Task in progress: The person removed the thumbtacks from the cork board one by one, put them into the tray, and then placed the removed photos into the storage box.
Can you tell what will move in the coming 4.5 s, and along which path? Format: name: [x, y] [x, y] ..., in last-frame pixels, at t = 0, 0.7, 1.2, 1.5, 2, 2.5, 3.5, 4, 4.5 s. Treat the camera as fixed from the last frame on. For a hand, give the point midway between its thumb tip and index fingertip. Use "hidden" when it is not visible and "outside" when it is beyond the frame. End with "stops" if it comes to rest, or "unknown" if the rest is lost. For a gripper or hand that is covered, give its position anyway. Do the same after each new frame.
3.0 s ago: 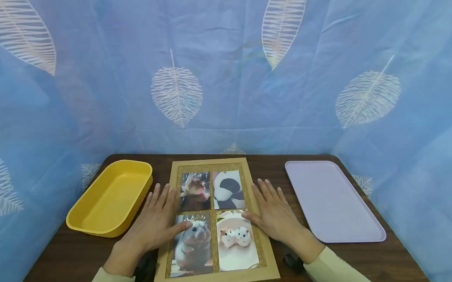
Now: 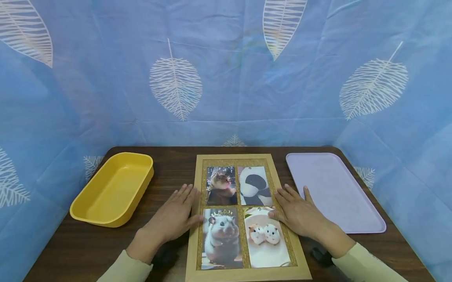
yellow plastic storage box: [114, 190] [115, 186] [121, 188] [127, 190] [139, 192] [137, 196] [129, 200] stops
left hand: [204, 201] [147, 193] [152, 193] [164, 194] [175, 196] [175, 202] [174, 201] [216, 179] [226, 177]
right hand: [277, 202] [207, 198] [192, 205] unknown

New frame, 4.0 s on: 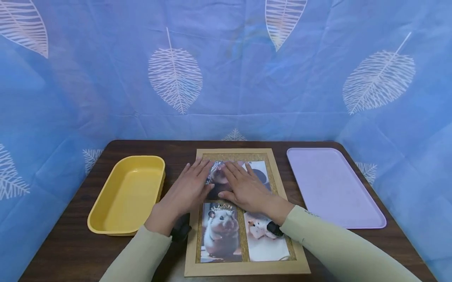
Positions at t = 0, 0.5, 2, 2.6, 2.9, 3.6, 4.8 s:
left hand: [217, 174] [227, 172] [223, 176] unknown
right hand: [226, 180] [255, 172] [268, 180] [256, 170] [249, 169] [229, 159] [222, 162]

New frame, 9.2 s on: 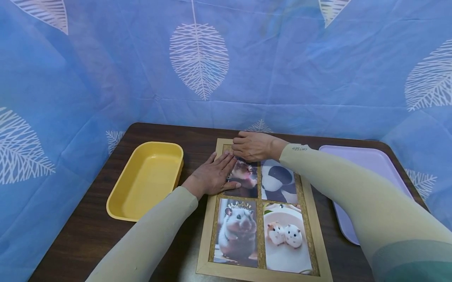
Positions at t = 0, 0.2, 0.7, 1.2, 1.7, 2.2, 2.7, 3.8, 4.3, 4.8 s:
right hand: [243, 154] [243, 155] [243, 155] [243, 155] [245, 152] [258, 149] [278, 148] [361, 169] [367, 177] [366, 178]

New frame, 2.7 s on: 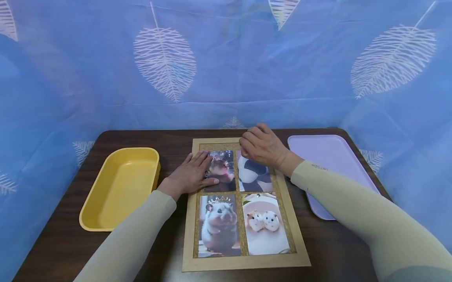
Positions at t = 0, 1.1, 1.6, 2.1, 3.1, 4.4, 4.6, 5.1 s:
right hand: [248, 142] [320, 153] [326, 161] [326, 161] [318, 155] [257, 166] [253, 169] [247, 177]

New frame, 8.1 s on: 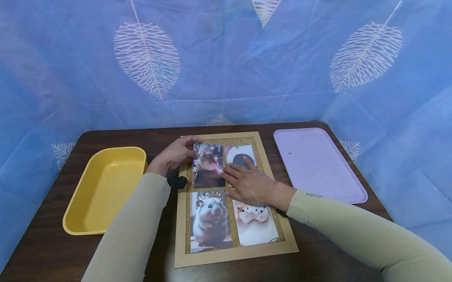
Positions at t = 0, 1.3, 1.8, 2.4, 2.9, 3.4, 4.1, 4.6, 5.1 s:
brown hamster photo: [208, 164] [208, 159] [205, 158] [201, 154] [195, 150] [166, 156] [107, 170] [105, 183] [110, 188]
left hand: [206, 148] [201, 144] [200, 145] [197, 141] [192, 137] [165, 139] [108, 153] [105, 166] [111, 170]

